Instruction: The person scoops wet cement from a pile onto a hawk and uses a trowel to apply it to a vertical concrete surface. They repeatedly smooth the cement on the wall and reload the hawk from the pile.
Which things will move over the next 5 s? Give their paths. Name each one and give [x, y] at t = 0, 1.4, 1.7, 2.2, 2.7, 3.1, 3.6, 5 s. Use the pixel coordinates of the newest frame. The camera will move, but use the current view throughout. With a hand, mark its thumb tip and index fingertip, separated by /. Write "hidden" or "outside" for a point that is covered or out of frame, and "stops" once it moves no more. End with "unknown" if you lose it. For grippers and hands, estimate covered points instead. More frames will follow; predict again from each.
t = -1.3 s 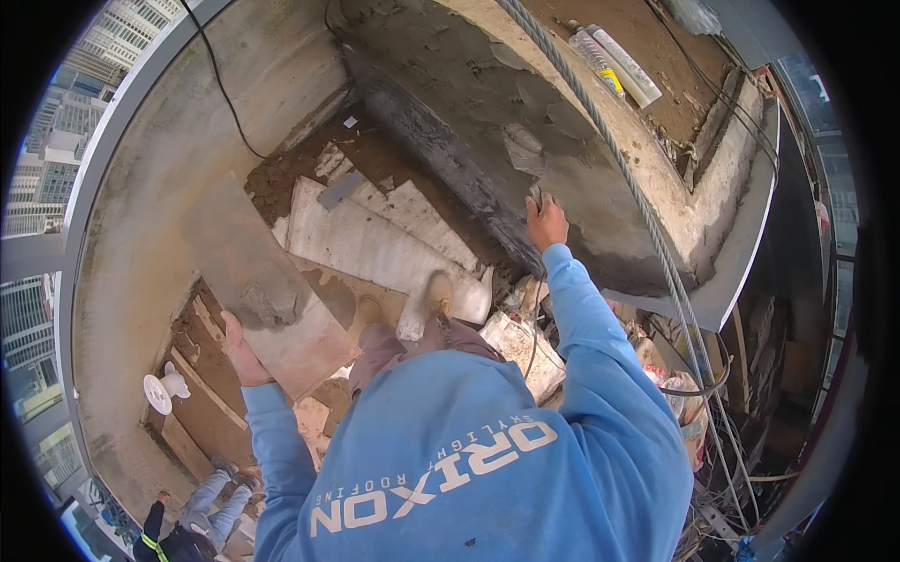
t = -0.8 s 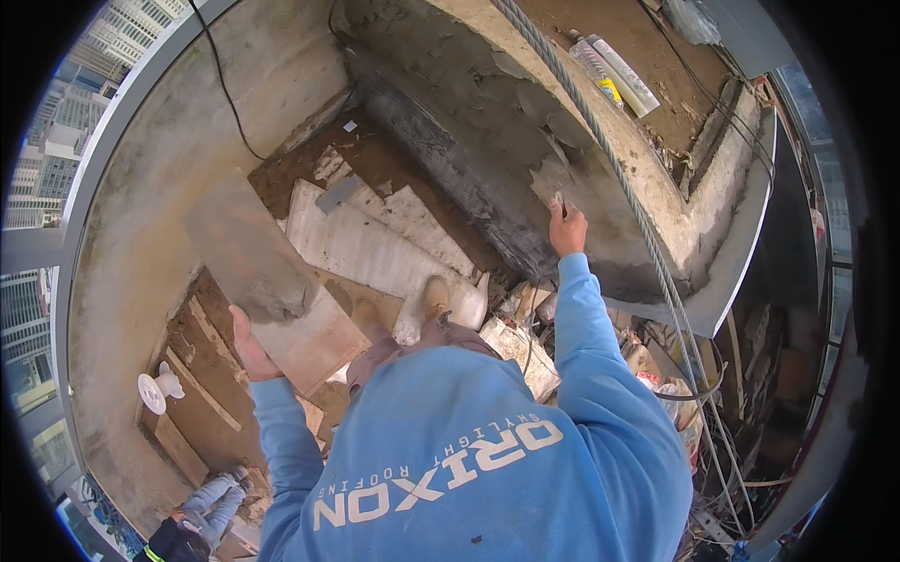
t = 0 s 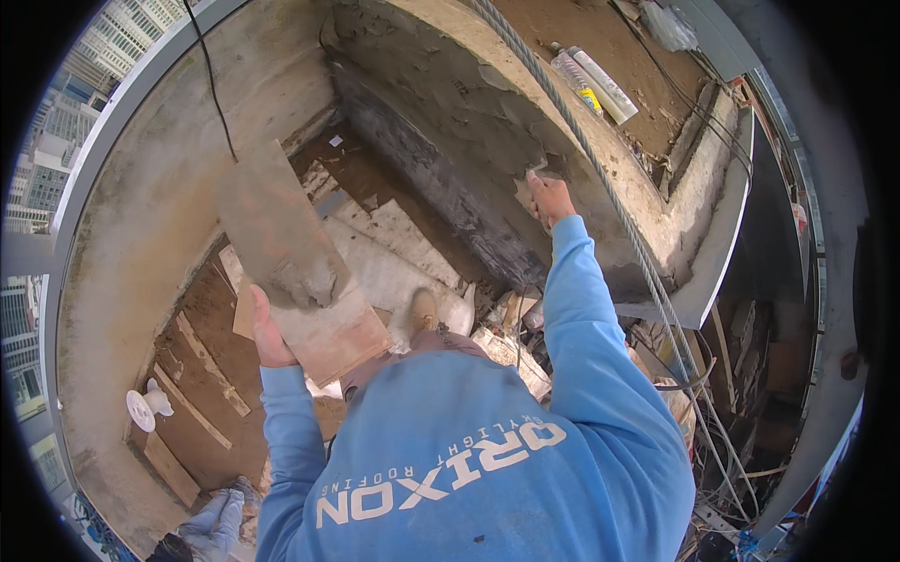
rectangular tile hawk: [297, 264] [333, 254] [326, 254] [316, 254] [357, 245] [391, 211] [405, 188] [228, 291]
pointed metal trowel: [529, 185] [552, 171] [572, 194] [586, 228] [626, 243] [514, 218] [465, 163] [596, 221]
left hand: [253, 285]/[282, 258] [284, 266]/[308, 243] unknown
right hand: [531, 171]/[530, 195] [546, 182]/[558, 190] [566, 197]/[563, 211] [583, 237]/[594, 228] [623, 259]/[622, 267] [537, 277]/[545, 257] [472, 210]/[490, 190] [593, 262]/[606, 255]

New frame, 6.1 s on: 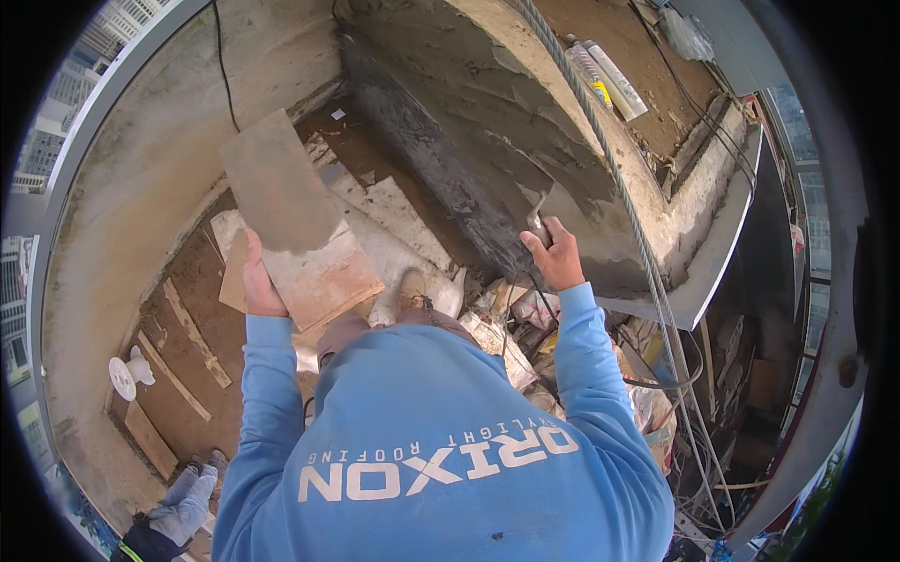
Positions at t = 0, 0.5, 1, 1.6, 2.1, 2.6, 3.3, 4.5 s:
rectangular tile hawk: [297, 222] [294, 245] [193, 412] [267, 423] [266, 405] [230, 311] [175, 301] [182, 234]
pointed metal trowel: [553, 205] [326, 211] [326, 258] [297, 283] [262, 294] [223, 316] [167, 213] [275, 87]
left hand: [251, 231]/[279, 216] [243, 263]/[267, 239] [190, 446]/[190, 422] [256, 442]/[260, 432] [264, 426]/[271, 416] [224, 328]/[233, 311] [131, 313]/[153, 286] [128, 266]/[164, 218]
right hand: [529, 231]/[537, 228] [387, 185]/[401, 208] [352, 268]/[356, 259] [306, 291]/[317, 290] [269, 293]/[279, 298] [239, 333]/[237, 313] [229, 238]/[206, 222] [332, 170]/[342, 127]

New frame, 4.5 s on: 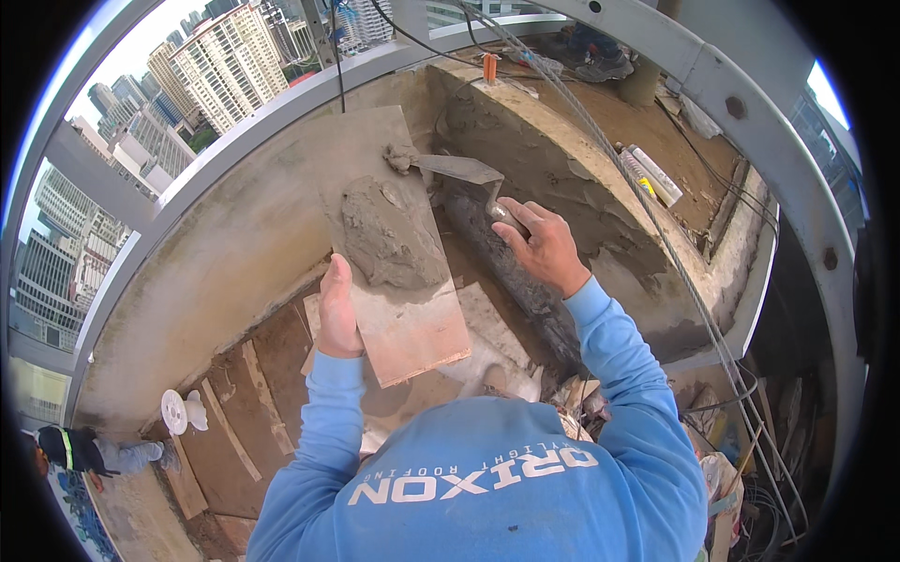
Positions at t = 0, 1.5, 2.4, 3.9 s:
rectangular tile hawk: [390, 246] [353, 303] [437, 300] [383, 315]
pointed metal trowel: [464, 170] [601, 295] [634, 281] [606, 303]
left hand: [335, 253]/[370, 234] [307, 305]/[323, 296] [400, 300]/[421, 290] [346, 313]/[365, 301]
right hand: [499, 229]/[504, 204] [605, 325]/[616, 320] [642, 320]/[648, 319] [608, 329]/[618, 326]

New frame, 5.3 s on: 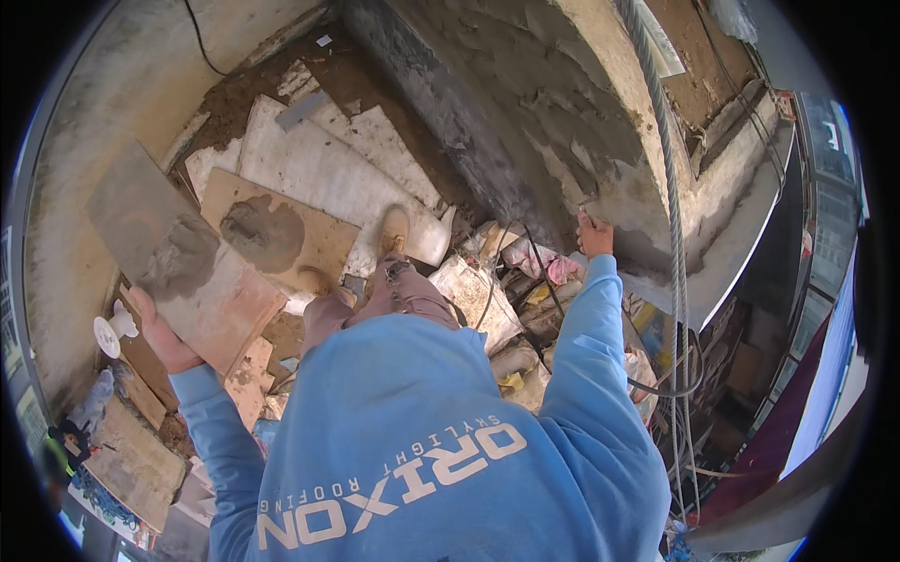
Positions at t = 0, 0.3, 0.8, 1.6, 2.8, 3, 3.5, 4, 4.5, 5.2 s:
rectangular tile hawk: [183, 260] [211, 236] [282, 103] [189, 211] [158, 263] [154, 283] [158, 231] [181, 236] [217, 213] [137, 311]
pointed metal trowel: [582, 201] [572, 206] [412, 155] [491, 125] [553, 164] [558, 175] [588, 190] [593, 220] [179, 141] [94, 146]
left hand: [136, 289]/[158, 255] [164, 262]/[190, 230] [200, 93]/[263, 65] [133, 235]/[167, 201] [114, 294]/[135, 264] [116, 316]/[129, 287] [112, 261]/[132, 238] [135, 257]/[161, 226] [151, 236]/[185, 199] [109, 339]/[122, 296]
right hand: [581, 212]/[575, 221] [567, 225]/[578, 228] [471, 218]/[482, 184] [491, 166]/[509, 155] [538, 161]/[537, 176] [549, 189]/[549, 204] [582, 193]/[583, 206] [592, 238]/[594, 252] [279, 126]/[298, 135] [173, 173]/[156, 150]

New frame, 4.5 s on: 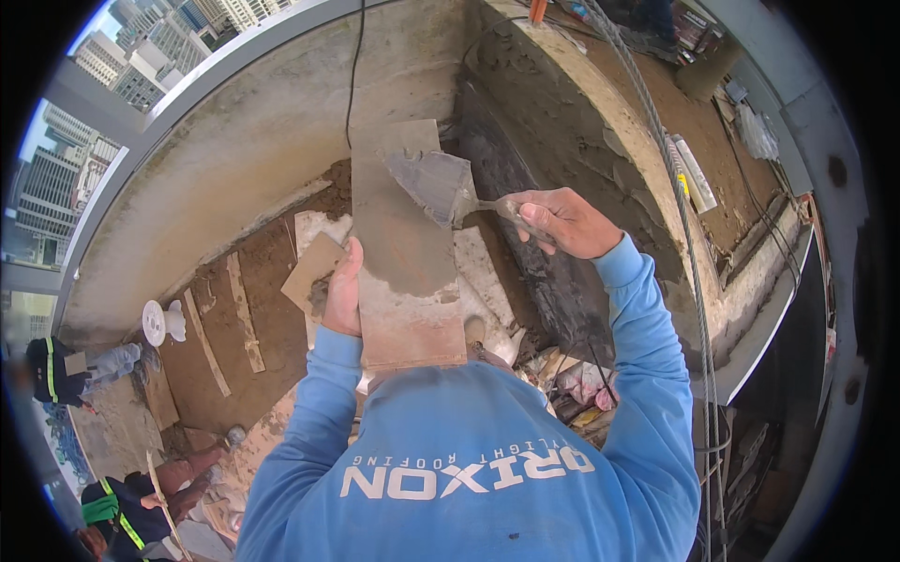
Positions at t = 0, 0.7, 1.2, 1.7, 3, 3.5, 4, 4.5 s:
rectangular tile hawk: [406, 250] [309, 287] [318, 258] [214, 352] [289, 364] [352, 384] [344, 393] [354, 396]
pointed metal trowel: [436, 185] [352, 146] [477, 224] [541, 272] [344, 256] [342, 274] [366, 260] [345, 296]
left hand: [347, 240]/[378, 230] [259, 294]/[292, 270] [263, 274]/[297, 243] [187, 395]/[192, 362] [277, 387]/[286, 380] [337, 401]/[346, 394] [330, 408]/[343, 404] [346, 413]/[357, 408]
right hand: [521, 207]/[506, 218] [422, 203]/[410, 181] [463, 267]/[461, 243] [527, 291]/[541, 275] [372, 246]/[372, 243] [356, 268]/[356, 267] [386, 266]/[387, 261] [363, 297]/[365, 294]

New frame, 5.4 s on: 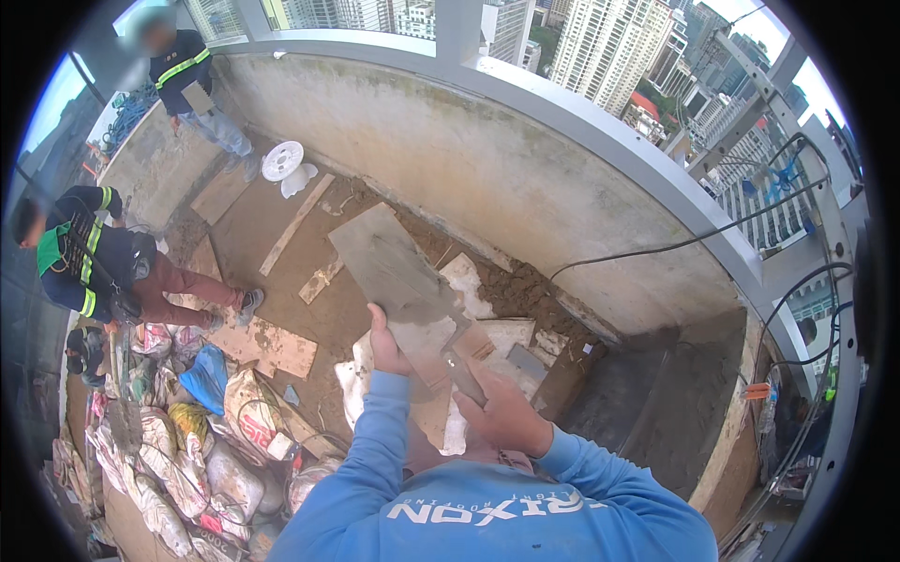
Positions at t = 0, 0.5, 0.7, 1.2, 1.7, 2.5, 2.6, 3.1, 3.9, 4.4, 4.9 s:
rectangular tile hawk: [408, 292] [472, 408] [495, 454] [614, 517] [605, 551] [578, 512] [570, 495] [538, 394] [530, 432] [583, 522] [610, 551]
pointed metal trowel: [440, 330] [503, 364] [551, 417] outside outside [625, 559] outside outside outside outside outside
left hand: [372, 303]/[400, 287] [442, 356]/[484, 373] [503, 408]/[527, 422] [625, 498]/[628, 505] [612, 535]/[615, 539] [569, 497]/[581, 493] [568, 479]/[580, 471] [535, 380]/[543, 364] [526, 415]/[540, 410] [592, 497]/[599, 502] [599, 541]/[612, 531]
right hand: [458, 397]/[464, 356] [523, 406]/[540, 379] [528, 457]/[552, 446] outside outside outside outside outside outside outside outside

